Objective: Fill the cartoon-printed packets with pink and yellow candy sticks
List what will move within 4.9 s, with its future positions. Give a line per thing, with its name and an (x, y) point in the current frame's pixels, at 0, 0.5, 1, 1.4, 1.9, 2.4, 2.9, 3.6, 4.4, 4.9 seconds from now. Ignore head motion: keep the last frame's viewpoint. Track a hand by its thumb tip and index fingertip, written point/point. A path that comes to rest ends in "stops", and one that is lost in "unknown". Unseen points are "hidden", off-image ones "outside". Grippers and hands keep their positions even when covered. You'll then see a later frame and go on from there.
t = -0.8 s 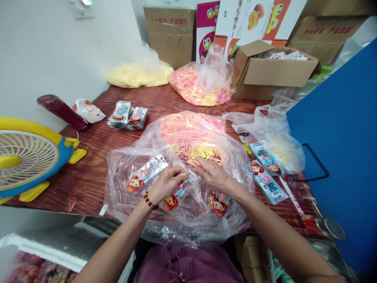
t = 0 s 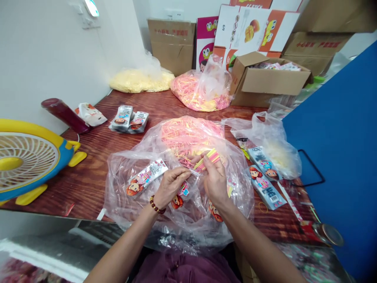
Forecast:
cartoon-printed packet: (182, 193) (174, 185) hidden (181, 190) (222, 202) (219, 206) stops
cartoon-printed packet: (147, 177) (147, 177) (147, 177) (147, 177) (147, 177) (147, 177) (147, 177) (150, 178) (155, 191) (168, 197)
bunch of pink and yellow candy sticks: (207, 160) (192, 166) (192, 170) (197, 170) (224, 189) (223, 190) (223, 190) (223, 190) hidden hidden
bunch of pink and yellow candy sticks: hidden hidden hidden hidden hidden hidden hidden (209, 156) (204, 170) (203, 163)
left hand: (191, 173)/(191, 180) (188, 166)/(192, 170) (188, 164)/(194, 166) (195, 167)/(200, 170) (165, 172)/(167, 169) (155, 172)/(151, 165) (154, 170)/(153, 163) (149, 167)/(152, 167) (164, 173)/(165, 172) (180, 174)/(177, 178)
right hand: (203, 157)/(198, 158) (198, 159)/(193, 146) (201, 166)/(201, 171) (205, 166)/(204, 167) (234, 181)/(233, 183) (212, 171)/(212, 166) (210, 167)/(207, 167) (204, 159)/(205, 160) (198, 172)/(197, 173) (199, 166)/(196, 166)

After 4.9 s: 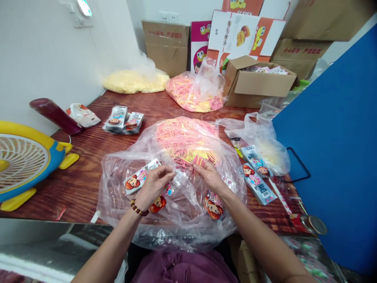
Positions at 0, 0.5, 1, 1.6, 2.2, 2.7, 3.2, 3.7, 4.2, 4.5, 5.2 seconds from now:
cartoon-printed packet: (163, 194) (170, 195) (175, 192) (178, 194) (178, 173) (194, 181) (215, 199) stops
cartoon-printed packet: (141, 176) (141, 176) (141, 176) (141, 176) (141, 176) (141, 176) (141, 176) (141, 176) (141, 176) (139, 177) (140, 200)
bunch of pink and yellow candy sticks: (198, 162) (189, 164) (206, 156) (194, 163) (187, 166) (198, 173) (218, 187) hidden hidden hidden hidden
left hand: (176, 173)/(173, 177) (182, 176)/(177, 184) (183, 175)/(182, 183) (185, 170)/(187, 175) (181, 164)/(186, 163) (185, 168)/(189, 167) (156, 172)/(157, 171) (151, 172)/(147, 166) (150, 167)/(149, 164) (146, 166)/(146, 169) (158, 177)/(158, 180)
right hand: (194, 165)/(191, 165) (188, 170)/(186, 174) (201, 153)/(198, 152) (189, 163)/(183, 158) (195, 169)/(192, 170) (209, 170)/(211, 174) (229, 182)/(230, 176) (197, 158)/(198, 157) (196, 154)/(195, 153) (198, 157)/(195, 157) (204, 163)/(202, 164)

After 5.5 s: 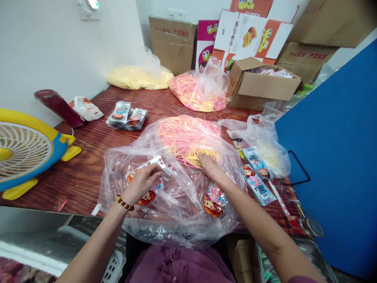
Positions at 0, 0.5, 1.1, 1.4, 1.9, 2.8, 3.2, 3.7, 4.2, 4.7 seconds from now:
cartoon-printed packet: (152, 189) (160, 190) (167, 190) (167, 189) (172, 182) (167, 184) (167, 183) (168, 189) (170, 190) (171, 191)
bunch of mostly yellow candy sticks: hidden (204, 163) (197, 174) (199, 174) (202, 177) (200, 181) (201, 181) (214, 163) (191, 165) (203, 156)
left hand: (162, 173)/(163, 177) (167, 172)/(167, 175) (171, 174)/(170, 176) (171, 172)/(170, 175) (171, 165)/(167, 171) (175, 167)/(171, 173) (175, 167)/(171, 175) (178, 171)/(175, 179) (182, 174)/(177, 181) (183, 175)/(181, 182)
right hand: (202, 161)/(198, 161) (198, 168)/(198, 167) (194, 177)/(190, 176) (196, 176)/(191, 176) (199, 177)/(192, 177) (197, 182)/(190, 182) (197, 181)/(190, 182) (207, 166)/(202, 164) (192, 170)/(191, 175) (198, 160)/(197, 163)

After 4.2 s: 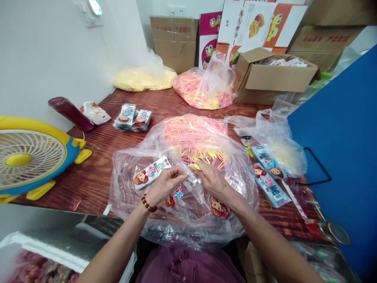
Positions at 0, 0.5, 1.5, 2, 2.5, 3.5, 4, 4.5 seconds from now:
cartoon-printed packet: (176, 193) (177, 193) (183, 188) (187, 175) (195, 176) (226, 196) (223, 200) (223, 200)
bunch of mostly yellow candy sticks: (197, 166) (209, 156) (201, 162) (193, 166) (198, 164) (230, 185) hidden hidden
left hand: (188, 176)/(184, 182) (189, 176)/(188, 184) (192, 170)/(193, 171) (186, 163)/(190, 164) (190, 163)/(196, 162) (204, 183)/(209, 177) (158, 170)/(157, 165) (160, 169)/(158, 162)
right hand: (198, 170)/(197, 176) (204, 161)/(203, 164) (197, 160)/(192, 155) (203, 162)/(197, 153) (210, 159)/(209, 165) (245, 182)/(246, 182) (201, 163)/(204, 156) (200, 158)/(200, 155)

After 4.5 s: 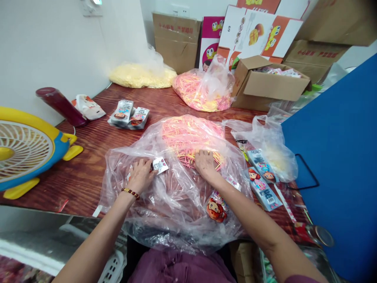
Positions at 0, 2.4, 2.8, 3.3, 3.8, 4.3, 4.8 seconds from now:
cartoon-printed packet: (151, 167) (162, 193) (168, 193) (166, 196) (163, 196) (167, 196) (174, 197)
bunch of pink and yellow candy sticks: hidden (199, 163) (203, 158) (204, 158) (199, 157) (202, 166) (190, 164)
left hand: (155, 170)/(153, 162) (171, 171)/(171, 172) (180, 174)/(177, 175) (176, 176)/(173, 182) (170, 174)/(168, 179) (178, 175)/(175, 179) (185, 177)/(180, 186)
right hand: (197, 159)/(197, 157) (194, 164)/(191, 163) (198, 161)/(194, 162) (202, 164)/(198, 165) (196, 162)/(193, 162) (197, 167)/(196, 168) (191, 171)/(191, 174)

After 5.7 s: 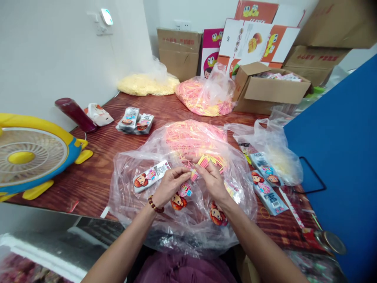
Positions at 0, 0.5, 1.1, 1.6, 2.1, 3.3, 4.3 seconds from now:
cartoon-printed packet: (184, 194) (187, 177) (193, 174) (224, 204) (220, 205) stops
cartoon-printed packet: (151, 175) (151, 175) (151, 175) (151, 175) (151, 175) (155, 175) (155, 183)
bunch of pink and yellow candy sticks: (200, 167) (189, 169) (193, 168) (228, 192) stops
left hand: (192, 173)/(193, 177) (186, 167)/(191, 167) (191, 165)/(196, 164) (212, 197)/(216, 198) (156, 170)/(156, 168) (162, 165)/(160, 164) (159, 166)/(156, 168)
right hand: (196, 166)/(192, 158) (202, 169)/(197, 161) (206, 162)/(207, 167) (238, 191)/(240, 197) (214, 165)/(213, 167) (202, 161)/(203, 157) (197, 170)/(197, 170)

